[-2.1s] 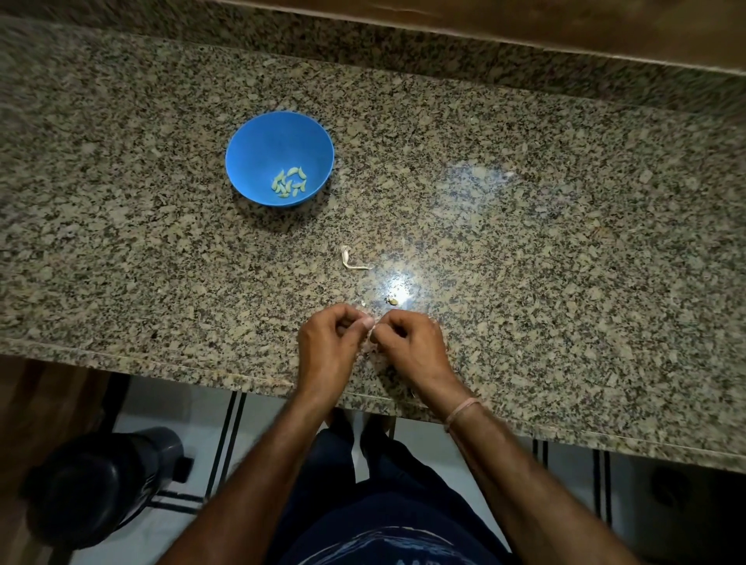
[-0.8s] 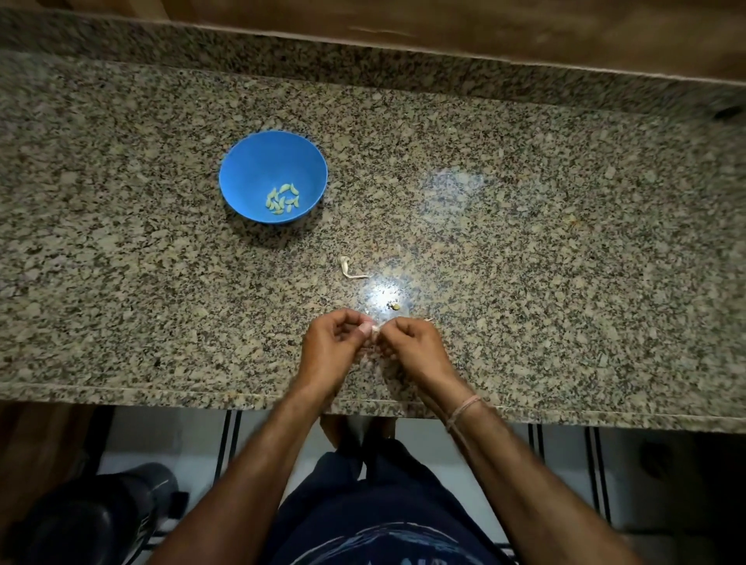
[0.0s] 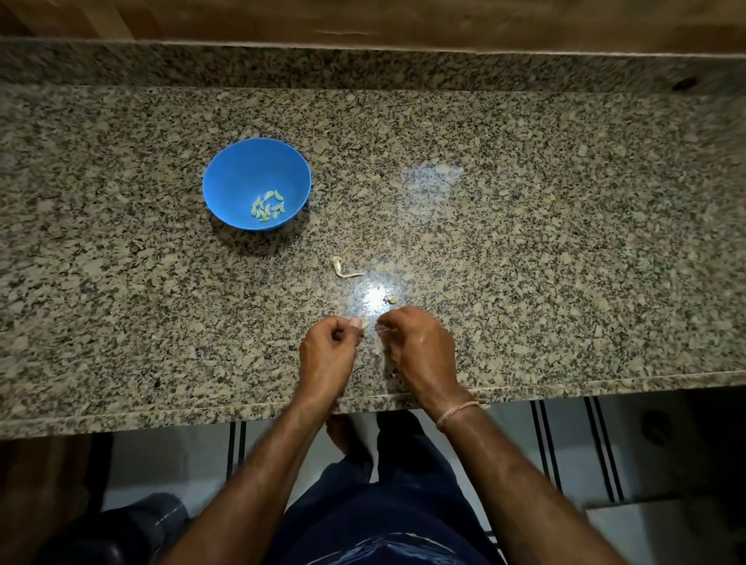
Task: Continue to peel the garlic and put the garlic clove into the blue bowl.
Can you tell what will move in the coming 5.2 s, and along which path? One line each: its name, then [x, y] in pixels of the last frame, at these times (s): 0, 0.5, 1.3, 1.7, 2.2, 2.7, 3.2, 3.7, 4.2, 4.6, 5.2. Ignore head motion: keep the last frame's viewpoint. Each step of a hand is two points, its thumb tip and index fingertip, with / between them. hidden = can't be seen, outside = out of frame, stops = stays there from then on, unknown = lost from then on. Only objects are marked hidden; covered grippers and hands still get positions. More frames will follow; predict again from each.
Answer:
small garlic clove: [360, 330] [375, 319] [384, 319] [387, 313] [381, 320] [378, 319] [379, 323] [381, 316] [376, 314] stops
left hand: [356, 316]/[359, 334] [366, 306]/[369, 325] [377, 308]/[383, 325] [382, 313]/[383, 323] [376, 317]/[377, 323] [370, 323]/[375, 325] [372, 319]/[382, 335] [373, 310]/[384, 318] [370, 318]/[372, 316] stops
right hand: [383, 331]/[382, 321] [382, 308]/[384, 322] [388, 298]/[395, 322] [395, 293]/[395, 321] [385, 317]/[386, 323] [387, 321]/[384, 310] [387, 313]/[386, 322] [389, 300]/[390, 327] [383, 316]/[382, 311] stops

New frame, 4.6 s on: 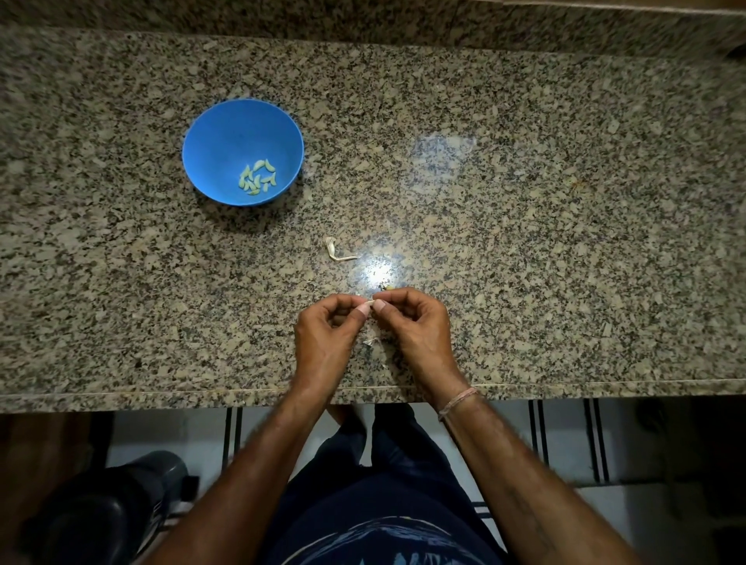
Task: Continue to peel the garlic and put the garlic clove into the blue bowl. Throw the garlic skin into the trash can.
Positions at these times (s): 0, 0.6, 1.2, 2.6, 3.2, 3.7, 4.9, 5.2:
small garlic clove: [371, 303] [366, 302] [375, 298] [337, 278] stops
garlic skin scraps: [386, 287] [386, 287] [386, 287] [386, 287] [363, 305] [342, 321] [305, 354] [297, 366]
left hand: [367, 306]/[364, 303] [363, 304]/[363, 302] [366, 294]/[368, 289] [359, 329]/[348, 307] [320, 324]/[319, 313] [325, 296]/[350, 301] [277, 323]/[299, 337] [263, 337]/[287, 349]
right hand: [379, 305]/[378, 299] [374, 307]/[374, 303] [386, 292]/[382, 304] [415, 332]/[412, 295] [340, 329]/[343, 305] [356, 326]/[344, 312] [350, 312]/[340, 300] [342, 306]/[345, 305]

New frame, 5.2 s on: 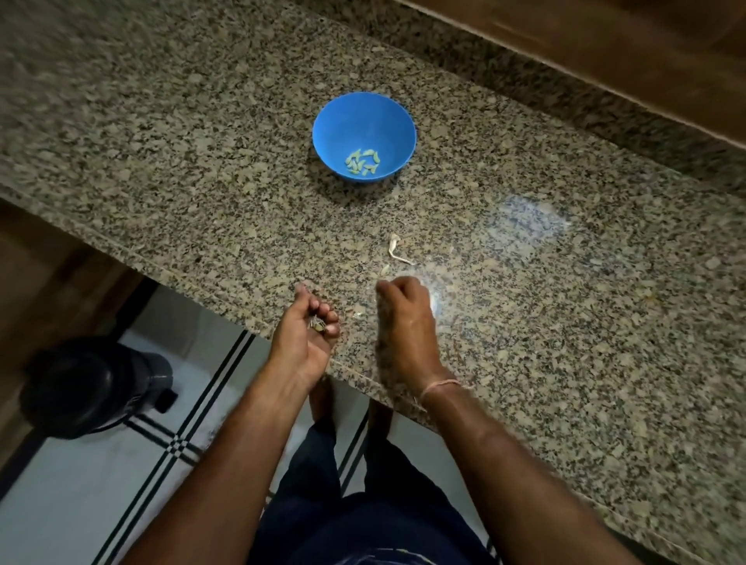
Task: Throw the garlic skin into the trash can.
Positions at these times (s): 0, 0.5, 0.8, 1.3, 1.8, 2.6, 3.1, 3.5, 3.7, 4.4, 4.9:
left hand: [303, 285]/[317, 305] [301, 292]/[317, 312] [301, 294]/[315, 312] [212, 319]/[226, 344] outside [15, 437]/[25, 423] [51, 389]/[75, 389] [4, 384]/outside [2, 400]/[38, 394] outside [233, 298]/[233, 270]
right hand: [379, 293]/[381, 294] [356, 322]/[357, 297] [360, 311]/[358, 311] [266, 315]/[262, 330] outside [37, 405]/[31, 406] unknown

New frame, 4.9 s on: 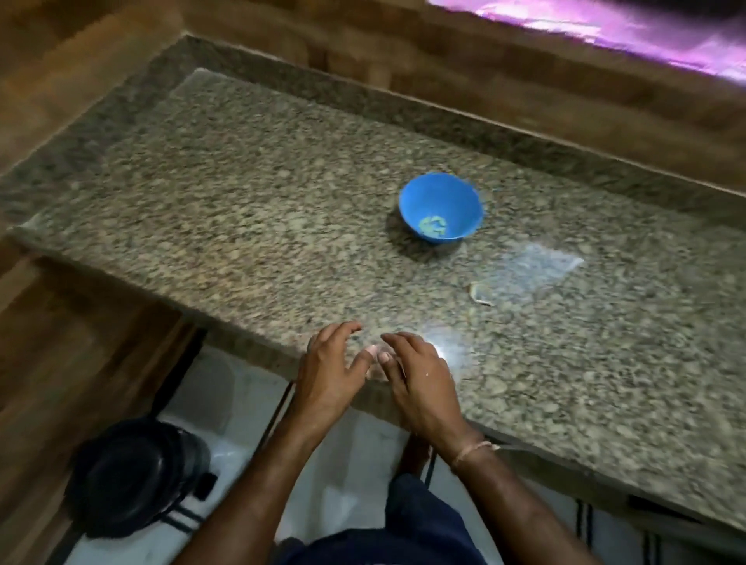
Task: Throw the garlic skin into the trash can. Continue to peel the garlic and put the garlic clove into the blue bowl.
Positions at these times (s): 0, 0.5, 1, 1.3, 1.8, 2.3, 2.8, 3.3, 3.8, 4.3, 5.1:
curved garlic stalk: [477, 298] [477, 298] [477, 298] [477, 298] [479, 299] [508, 289] [501, 299] [496, 312] [490, 319] [485, 291] [485, 291]
small garlic clove: hidden hidden hidden hidden hidden hidden hidden hidden [505, 301] [510, 332] [498, 335]
left hand: [371, 346]/[361, 323] [482, 309]/[471, 302] [461, 285]/[463, 281] [445, 218]/[447, 205] [477, 287]/[480, 278] [507, 286]/[501, 280] [499, 299]/[497, 292] [496, 307]/[492, 303] [480, 305]/[480, 300] [469, 297]/[467, 280] [475, 331]/[472, 320]
right hand: [384, 352]/[384, 338] [507, 321]/[514, 292] [497, 317]/[507, 285] [497, 312]/[508, 282] [507, 310]/[509, 292] [517, 286]/[517, 281] [508, 300]/[510, 300] [498, 307]/[503, 309] [513, 298]/[509, 299] [509, 335]/[512, 331] [503, 335]/[499, 339]

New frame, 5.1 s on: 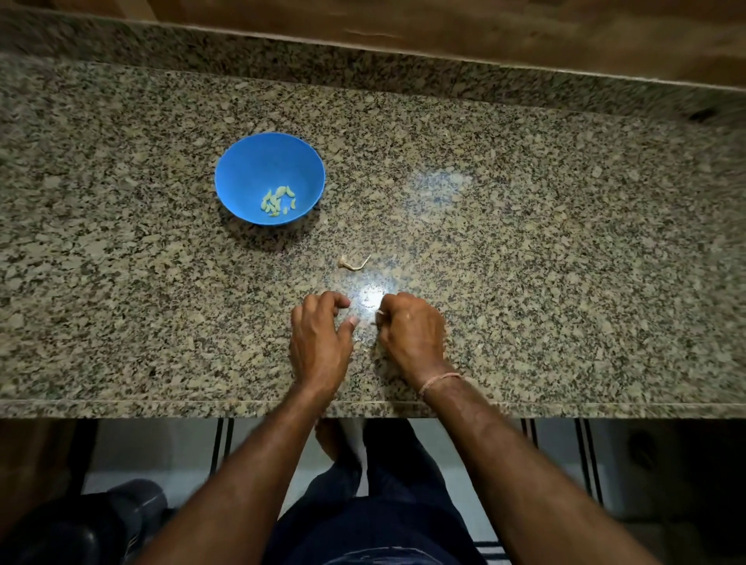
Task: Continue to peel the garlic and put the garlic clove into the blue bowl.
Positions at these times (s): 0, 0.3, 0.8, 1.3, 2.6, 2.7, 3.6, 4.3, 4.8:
small garlic clove: [380, 312] [367, 311] [372, 305] [362, 307] [371, 313] [369, 312] [370, 306] [372, 303] [376, 304]
left hand: [354, 317]/[347, 306] [361, 302]/[363, 306] [368, 299]/[365, 305] [357, 299]/[355, 310] [362, 304]/[366, 323] [363, 305]/[371, 323] [363, 302]/[365, 307] [359, 305]/[361, 317] [370, 308]/[366, 304]
right hand: [385, 310]/[382, 316] [365, 312]/[373, 318] [376, 304]/[379, 322] [388, 302]/[384, 303] [372, 306]/[375, 328] [375, 305]/[379, 325] [373, 309]/[375, 303] [379, 304]/[375, 308] [382, 302]/[381, 303]

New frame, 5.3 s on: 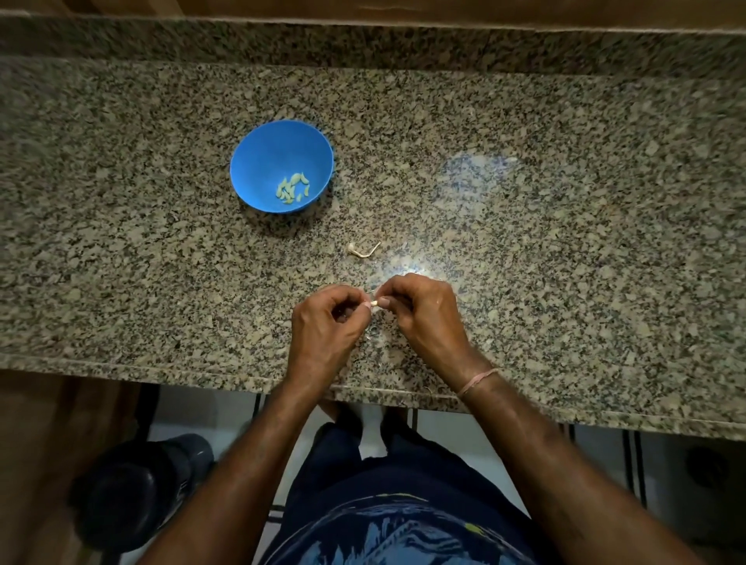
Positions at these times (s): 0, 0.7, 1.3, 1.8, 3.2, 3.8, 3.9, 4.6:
right hand: [381, 299]/[380, 300] [380, 296]/[382, 313] [384, 286]/[386, 313] [384, 285]/[389, 307] [385, 313]/[383, 308] [383, 304]/[383, 305] [385, 302]/[384, 306] [384, 302]/[388, 297]

